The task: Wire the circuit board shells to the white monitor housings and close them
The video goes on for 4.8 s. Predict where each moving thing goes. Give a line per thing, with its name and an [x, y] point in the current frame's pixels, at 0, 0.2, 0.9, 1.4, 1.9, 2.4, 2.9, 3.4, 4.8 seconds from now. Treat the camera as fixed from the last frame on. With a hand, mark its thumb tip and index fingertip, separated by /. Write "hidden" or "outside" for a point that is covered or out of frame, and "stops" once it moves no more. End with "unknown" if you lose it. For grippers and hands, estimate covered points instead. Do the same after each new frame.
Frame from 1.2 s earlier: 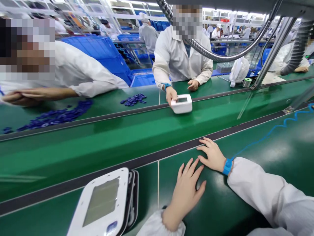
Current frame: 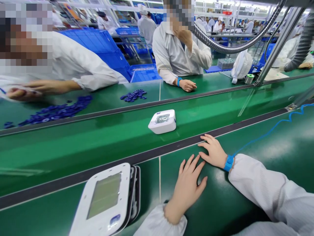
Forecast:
right hand: [201, 153]/[198, 146] [201, 153]/[198, 146] [200, 151]/[196, 148] [197, 158]/[196, 158] stops

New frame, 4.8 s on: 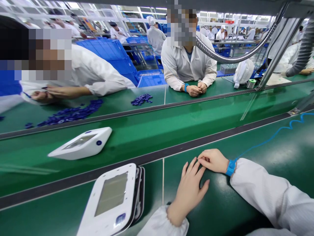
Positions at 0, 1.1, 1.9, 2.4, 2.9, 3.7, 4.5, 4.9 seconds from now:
left hand: [205, 179]/[207, 164] [205, 178]/[208, 166] outside unknown
right hand: [199, 160]/[198, 161] [200, 157]/[200, 160] [202, 146]/[202, 148] [201, 150]/[201, 151] stops

